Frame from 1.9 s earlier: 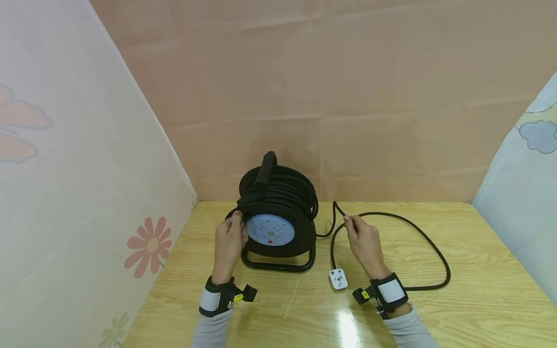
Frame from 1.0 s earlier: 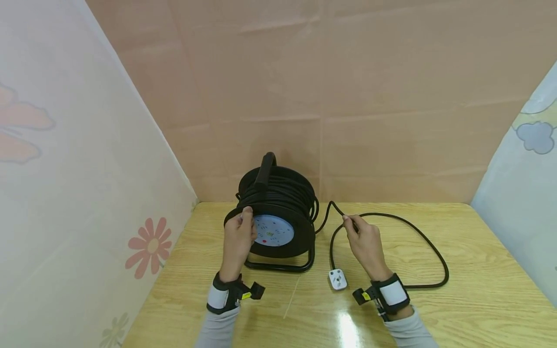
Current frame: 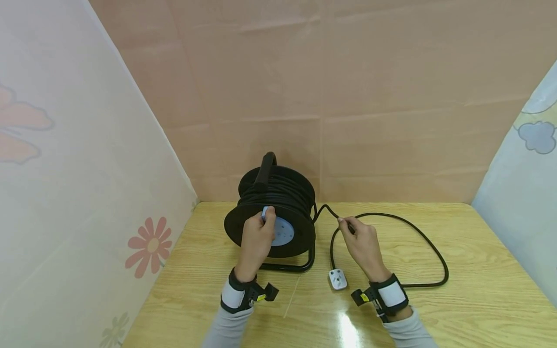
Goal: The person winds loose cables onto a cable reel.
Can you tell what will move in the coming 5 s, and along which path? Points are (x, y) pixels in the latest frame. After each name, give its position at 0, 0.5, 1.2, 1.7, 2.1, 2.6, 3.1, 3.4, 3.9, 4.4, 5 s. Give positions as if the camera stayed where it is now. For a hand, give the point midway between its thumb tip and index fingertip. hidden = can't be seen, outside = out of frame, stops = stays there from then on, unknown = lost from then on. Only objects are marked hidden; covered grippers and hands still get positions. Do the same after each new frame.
left hand: (274, 222) (282, 224) (293, 228) (302, 232) (308, 237) (312, 242) (315, 248) (316, 249) (315, 253) (314, 256) (311, 259)
right hand: (345, 225) (342, 225) (339, 228) (336, 230) (333, 233) (331, 237) (330, 241) (331, 242) (331, 243) stops

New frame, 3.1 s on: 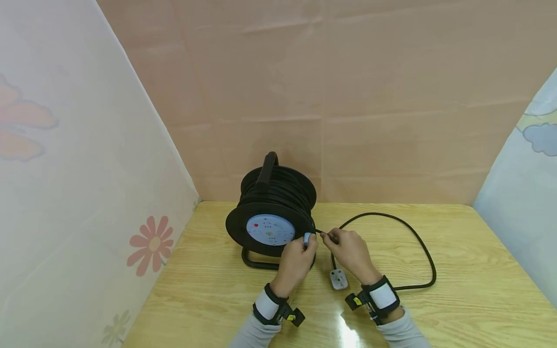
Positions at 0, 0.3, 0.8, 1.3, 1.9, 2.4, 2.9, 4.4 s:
left hand: (316, 248) (317, 249) (316, 253) (314, 256) (311, 259) (308, 262) (306, 263) (295, 267)
right hand: (330, 241) (332, 243) (331, 244) (331, 245) (330, 248) (330, 253) (331, 257) (335, 257)

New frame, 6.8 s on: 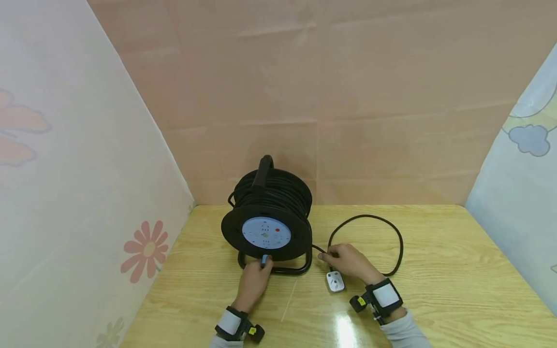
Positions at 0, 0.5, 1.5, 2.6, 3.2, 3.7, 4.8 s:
black power cable with white plug: (388, 222) (383, 220) (377, 221) (370, 221) (366, 223) (363, 224) (357, 226)
left hand: (270, 269) (264, 268) (250, 262) (237, 251) (233, 245) (231, 241) (235, 233)

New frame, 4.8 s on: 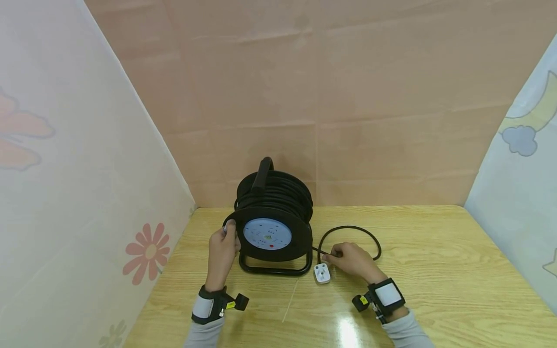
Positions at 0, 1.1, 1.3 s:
left hand: (236, 234) (249, 228) (252, 226)

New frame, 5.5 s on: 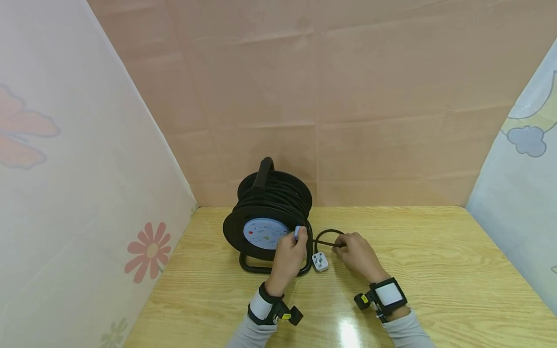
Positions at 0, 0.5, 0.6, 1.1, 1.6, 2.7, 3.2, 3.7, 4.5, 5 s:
black power cable with white plug: (337, 232) (334, 237) (333, 237) (336, 235) (339, 232) (341, 242) (343, 245) (342, 248) (341, 244) (340, 244)
left hand: (308, 242) (310, 245) (311, 246) (313, 251) (312, 254) (310, 262) (306, 265) (301, 267) (295, 269) (289, 270)
right hand: (339, 252) (338, 246) (338, 246) (340, 243) (343, 237) (338, 237) (336, 242) (338, 246) stops

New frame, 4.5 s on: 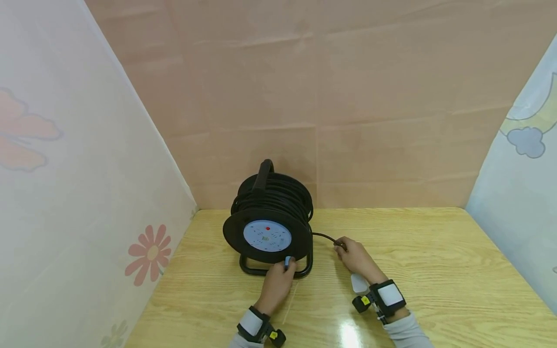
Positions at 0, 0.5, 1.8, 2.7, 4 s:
black power cable with white plug: (341, 246) (340, 245) (331, 244) (325, 251) (307, 258)
left hand: (295, 271) (290, 272) (267, 271) (250, 265) (235, 251)
right hand: (340, 247) (339, 250) (335, 252) (328, 257) (307, 268)

